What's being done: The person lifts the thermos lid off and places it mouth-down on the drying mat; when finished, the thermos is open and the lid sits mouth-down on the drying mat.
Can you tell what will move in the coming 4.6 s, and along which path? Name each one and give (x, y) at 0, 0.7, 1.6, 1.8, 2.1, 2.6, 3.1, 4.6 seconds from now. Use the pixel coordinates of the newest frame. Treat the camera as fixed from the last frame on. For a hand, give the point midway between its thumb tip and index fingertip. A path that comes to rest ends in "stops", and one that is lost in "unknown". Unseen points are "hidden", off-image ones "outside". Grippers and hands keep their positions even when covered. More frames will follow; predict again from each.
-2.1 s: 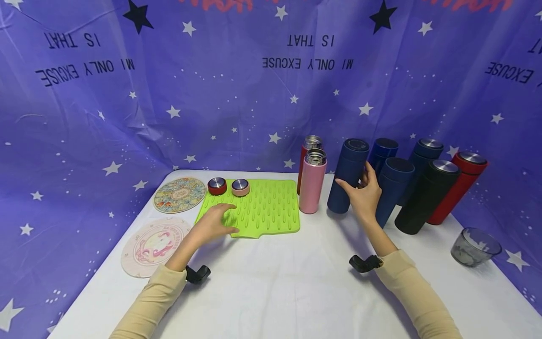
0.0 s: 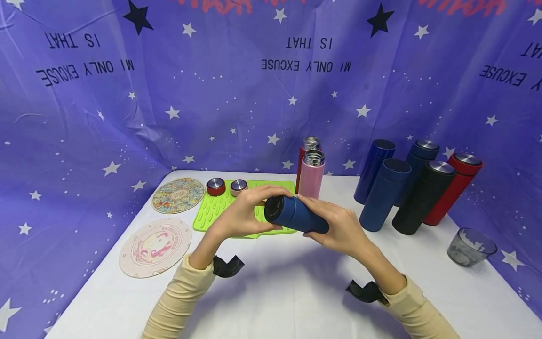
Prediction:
left hand: (285, 213) (284, 212) (284, 207) (284, 211) (283, 203) (283, 211) (281, 202) (283, 202)

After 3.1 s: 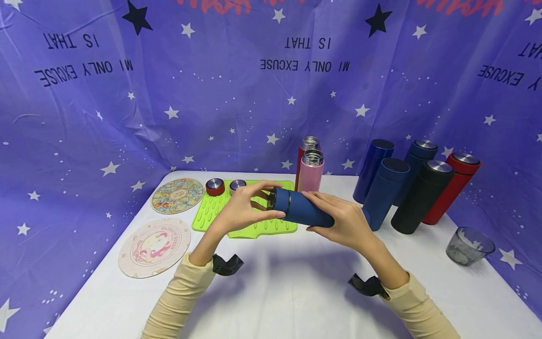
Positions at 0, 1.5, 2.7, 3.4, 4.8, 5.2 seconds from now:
matte navy thermos body: (317, 212) (318, 213) (327, 205) (326, 205) (316, 202) (315, 201)
navy thermos lid: (280, 201) (281, 203) (273, 192) (261, 188) stops
left hand: (280, 202) (282, 202) (275, 191) (264, 188) stops
right hand: (305, 215) (306, 215) (310, 206) (318, 199) (317, 194) (318, 192)

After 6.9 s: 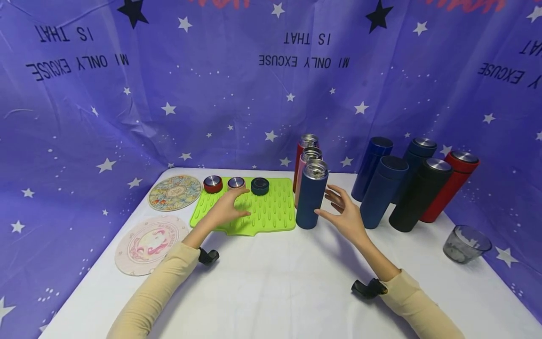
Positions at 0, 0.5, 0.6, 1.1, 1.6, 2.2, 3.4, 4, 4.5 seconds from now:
matte navy thermos body: (379, 197) (379, 197) (379, 197) (379, 197) (379, 197) (380, 197) (369, 205) (336, 213) (317, 215)
navy thermos lid: (393, 168) (393, 168) (393, 168) (393, 168) (393, 168) (393, 168) (380, 169) (338, 176) (304, 182)
left hand: (248, 203) (235, 221) (233, 222) (231, 224) unknown
right hand: (322, 199) (341, 201) (347, 200) (387, 188) (397, 183) (388, 187) (377, 191) (341, 200) (314, 204)

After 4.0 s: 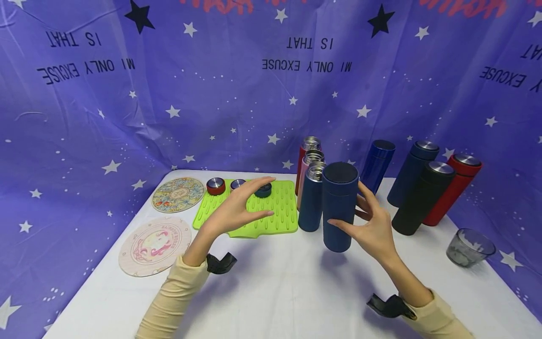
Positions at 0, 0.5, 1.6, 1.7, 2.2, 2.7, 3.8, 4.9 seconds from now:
matte navy thermos body: (339, 215) (320, 216) (314, 224) (317, 223) stops
navy thermos lid: (340, 178) (306, 184) (280, 217) (283, 218) stops
left hand: (272, 197) (274, 193) (286, 222) stops
right hand: (343, 202) (316, 205) (304, 225) (305, 224) (305, 224) (308, 226) stops

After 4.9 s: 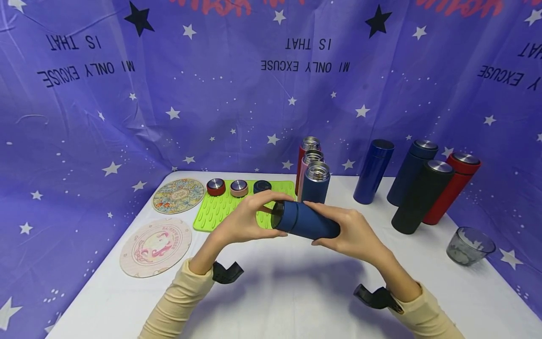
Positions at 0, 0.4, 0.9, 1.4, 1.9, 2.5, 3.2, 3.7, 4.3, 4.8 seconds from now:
matte navy thermos body: (319, 222) (328, 221) (321, 224) (327, 221) (328, 222) (324, 222) (334, 217) (331, 221) (331, 220) (334, 212)
navy thermos lid: (285, 216) (286, 212) (284, 218) (284, 210) (285, 213) (285, 214) (285, 209) (286, 213) (285, 210) (273, 196)
left hand: (288, 219) (286, 213) (287, 221) (286, 212) (287, 215) (286, 216) (285, 209) (290, 216) (287, 212) (276, 198)
right hand: (309, 226) (308, 223) (309, 227) (307, 223) (310, 224) (309, 225) (309, 218) (310, 223) (311, 221) (317, 213)

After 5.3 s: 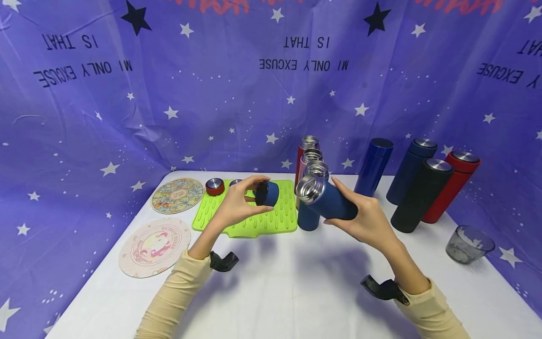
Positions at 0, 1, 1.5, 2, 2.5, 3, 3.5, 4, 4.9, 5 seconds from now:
matte navy thermos body: (333, 202) (353, 182) (342, 177) (337, 174) (332, 171) stops
navy thermos lid: (267, 193) (277, 183) (281, 184) (283, 187) stops
left hand: (270, 194) (279, 185) (283, 185) (284, 188) (286, 189) (285, 189) (282, 189) (270, 204) (236, 227) (234, 228)
right hand: (329, 203) (353, 169) (345, 165) (339, 162) (334, 160) (333, 162) (332, 166) (339, 170) (370, 172) (374, 170)

